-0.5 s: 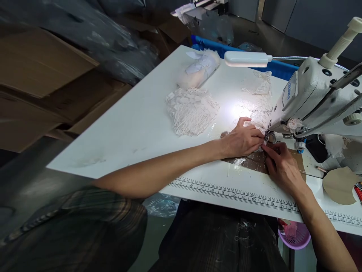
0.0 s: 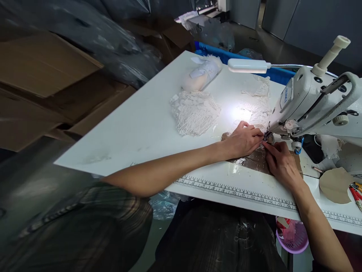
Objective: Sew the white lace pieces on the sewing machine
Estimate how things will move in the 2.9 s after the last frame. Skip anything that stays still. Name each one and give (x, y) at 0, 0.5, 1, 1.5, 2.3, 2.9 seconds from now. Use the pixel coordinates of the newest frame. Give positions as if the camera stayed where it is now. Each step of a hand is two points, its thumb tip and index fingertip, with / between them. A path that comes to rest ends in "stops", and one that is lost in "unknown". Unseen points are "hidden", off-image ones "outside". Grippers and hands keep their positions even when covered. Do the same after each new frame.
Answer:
left hand: (262, 140)/(262, 142) (260, 139)/(258, 142) (258, 145)/(260, 147) (258, 145)/(261, 147) (259, 146)/(259, 148) (258, 148)/(259, 144)
right hand: (269, 152)/(263, 143) (277, 148)/(273, 142) (278, 149)/(271, 144) (274, 151)/(266, 143) (270, 154)/(261, 146) (268, 151)/(263, 143)

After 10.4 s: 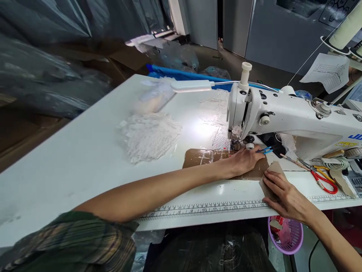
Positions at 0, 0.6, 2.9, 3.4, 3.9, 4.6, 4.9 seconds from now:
white lace piece: hidden hidden hidden hidden (162, 139) (207, 172) (209, 174)
tan cardboard piece: (273, 178) (279, 176) (282, 178) stops
blue thread snips: (265, 150) (279, 164) (285, 176) stops
left hand: (257, 156)/(263, 158) (268, 174)/(277, 175) (280, 196)/(274, 187) (252, 184)/(249, 186) (151, 144)/(149, 148) (208, 153)/(206, 154) (208, 153)/(205, 156)
right hand: (265, 197)/(260, 180) (274, 194)/(265, 184) unknown

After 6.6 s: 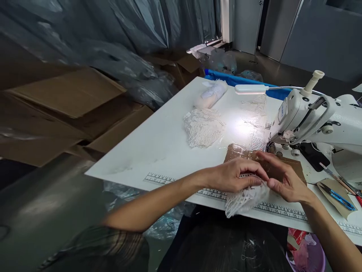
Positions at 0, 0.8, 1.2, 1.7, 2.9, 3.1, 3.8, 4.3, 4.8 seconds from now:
white lace piece: (257, 138) (259, 131) (264, 132) (264, 132) (260, 126) (261, 133) stops
white lace piece: (246, 195) (245, 166) (245, 168) (249, 170) (246, 155) (250, 157) (253, 156) (252, 160) (254, 157)
left hand: (261, 178)/(266, 180) (264, 135)/(265, 136) (261, 156)/(264, 157) (262, 159)/(261, 163) (262, 135)/(266, 134) (255, 161)/(254, 159) (257, 165)/(254, 166) (255, 167)/(253, 170) (255, 168)/(253, 171)
right hand: (262, 183)/(254, 156) (276, 158)/(272, 156) (277, 158)/(274, 158) (266, 165)/(262, 161) (264, 166)/(255, 158) (268, 163)/(259, 151) (277, 163)/(266, 156) (268, 160)/(262, 155) (268, 163)/(260, 156)

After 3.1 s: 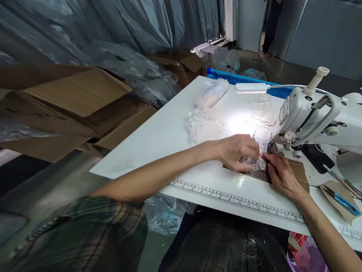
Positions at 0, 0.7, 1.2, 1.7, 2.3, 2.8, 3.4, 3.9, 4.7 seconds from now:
left hand: (256, 162)/(254, 160) (257, 165)/(255, 166) (256, 168)/(253, 171) (256, 169)/(254, 172) (259, 167)/(258, 168) (258, 167)/(259, 169) (260, 170)/(258, 170) (259, 170)/(257, 171) (260, 169)/(259, 159)
right hand: (269, 164)/(260, 152) (279, 164)/(267, 157) (269, 161)/(263, 155) (270, 164)/(261, 156) (277, 174)/(264, 172) (275, 175)/(261, 174) (273, 165)/(264, 160) (273, 166)/(263, 160) (273, 173)/(260, 170)

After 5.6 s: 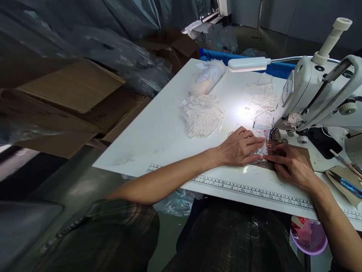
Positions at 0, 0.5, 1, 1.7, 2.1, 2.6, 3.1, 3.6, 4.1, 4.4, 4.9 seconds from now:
white lace piece: (258, 145) (261, 141) (263, 131) (263, 129) (263, 125) stops
left hand: (262, 158)/(264, 146) (264, 151)/(265, 144) (265, 146)/(269, 139) (263, 145)/(270, 140) (264, 145)/(269, 139) (265, 144)/(268, 144) (266, 140)/(269, 140) (262, 141)/(263, 141) (265, 138)/(263, 142) (264, 141)/(263, 145) (264, 141)/(264, 145)
right hand: (275, 161)/(262, 158) (274, 159)/(262, 153) (275, 156)/(264, 149) (274, 155)/(263, 148) (275, 155)/(264, 149) (276, 155)/(265, 149) (275, 150)/(266, 143) (286, 146)/(281, 140) (285, 148)/(278, 141) (284, 148)/(278, 142) (279, 151)/(269, 143)

